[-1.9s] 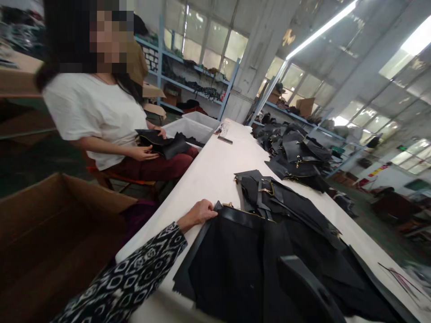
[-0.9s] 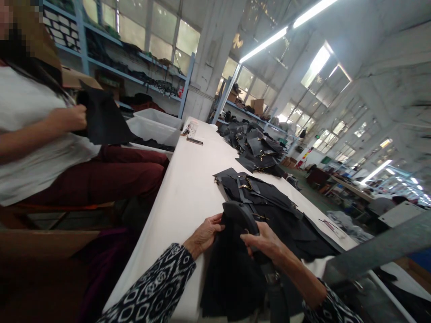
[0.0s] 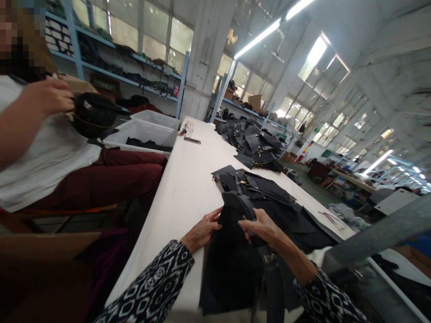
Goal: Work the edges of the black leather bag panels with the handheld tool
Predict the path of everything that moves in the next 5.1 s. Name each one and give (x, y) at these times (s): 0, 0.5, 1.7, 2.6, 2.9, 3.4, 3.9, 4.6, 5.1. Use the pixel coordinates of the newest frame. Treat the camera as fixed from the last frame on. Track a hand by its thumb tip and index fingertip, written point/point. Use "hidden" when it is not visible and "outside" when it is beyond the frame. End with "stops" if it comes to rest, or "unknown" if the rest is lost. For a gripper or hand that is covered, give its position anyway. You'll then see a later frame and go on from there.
black handheld tool: (244, 209) (255, 210) (327, 302) (274, 248) (262, 239) (299, 265) (302, 280) (260, 256) (265, 283)
black leather bag panel with gold zipper: (232, 267) (236, 268) (244, 311) (239, 288) (232, 290) (243, 298) (234, 290) outside outside
left hand: (223, 231)/(228, 207) (224, 233)/(230, 209) (213, 235)/(210, 242) (234, 235)/(237, 237) (237, 235)/(239, 236) (240, 229)/(243, 232) (209, 207)/(204, 219) (222, 245)/(215, 252) (224, 248)/(217, 256)
right hand: (239, 222)/(245, 226) (250, 225)/(255, 230) outside (275, 272)/(281, 277) (264, 259)/(268, 263) (298, 290)/(305, 299) (306, 321)/outside (260, 284)/(264, 287) (268, 319)/(271, 322)

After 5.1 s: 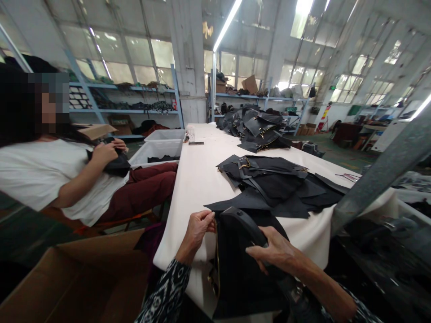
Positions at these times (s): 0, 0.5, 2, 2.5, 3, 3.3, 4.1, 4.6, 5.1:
black handheld tool: (248, 228) (254, 219) hidden hidden (311, 267) (299, 250) (266, 221) (271, 207) (261, 217)
black leather bag panel with gold zipper: (246, 267) (247, 263) hidden (202, 217) (232, 264) (230, 259) (222, 232) stops
right hand: (249, 248)/(254, 251) (253, 235)/(260, 239) unknown

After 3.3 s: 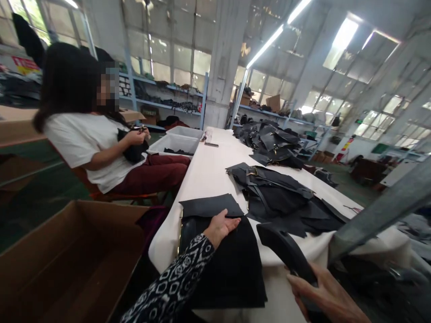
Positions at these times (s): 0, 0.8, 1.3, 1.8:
black handheld tool: (288, 251) (263, 223) (270, 212) (259, 218)
black leather bag panel with gold zipper: (221, 251) (220, 224) stops
left hand: (229, 210)/(233, 213) (240, 210)/(239, 223) stops
right hand: (284, 272)/(296, 289) (260, 241)/(265, 247) (268, 226)/(273, 234) (258, 234)/(260, 238)

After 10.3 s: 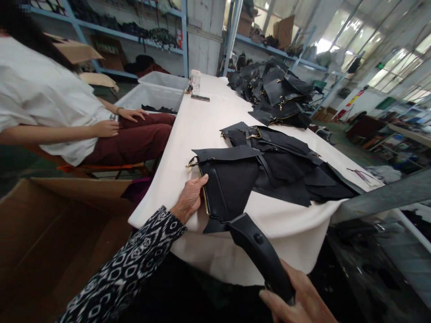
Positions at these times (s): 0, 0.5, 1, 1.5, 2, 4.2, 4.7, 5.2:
black handheld tool: (263, 253) (256, 240) (249, 226) (234, 196) (246, 183) hidden (283, 224) (275, 215)
black leather bag panel with gold zipper: (228, 185) (233, 186) (230, 190) (226, 201) (229, 208) (231, 188) (236, 207) (245, 217)
left hand: (210, 176)/(212, 178) (218, 183)/(216, 192) (218, 201)/(221, 190) (216, 205)/(220, 186) (219, 205)/(222, 188) (211, 166)/(212, 166) (222, 186)/(215, 197) (227, 199)/(224, 211)

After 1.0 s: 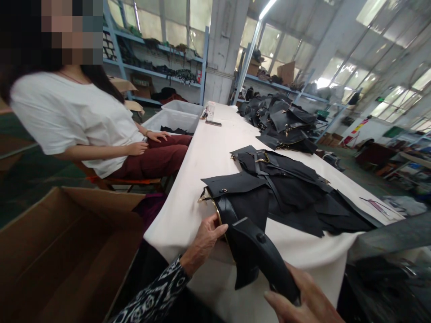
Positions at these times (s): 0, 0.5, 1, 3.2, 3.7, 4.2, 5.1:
black handheld tool: (263, 253) (248, 220) (260, 208) hidden (297, 254) (289, 243) (285, 250)
black leather bag panel with gold zipper: (242, 214) (239, 224) (242, 232) (242, 211) (249, 231) (258, 242) (257, 249)
left hand: (231, 224)/(234, 212) (230, 228)/(233, 209) (233, 228)/(235, 211) (224, 187)/(225, 188) (236, 209)/(229, 220) (241, 222)/(237, 234) (242, 230)/(239, 240)
right hand: (266, 286)/(264, 283) (246, 244)/(251, 249) (255, 224)/(263, 235) unknown

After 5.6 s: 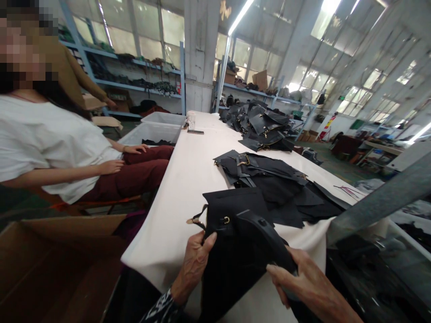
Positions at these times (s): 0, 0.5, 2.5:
black handheld tool: (268, 239) (290, 269) outside
black leather bag panel with gold zipper: (234, 251) (227, 260) hidden
left hand: (216, 232)/(219, 240) (203, 242)/(206, 239) unknown
right hand: (265, 264)/(273, 274) (293, 298)/(301, 312) outside

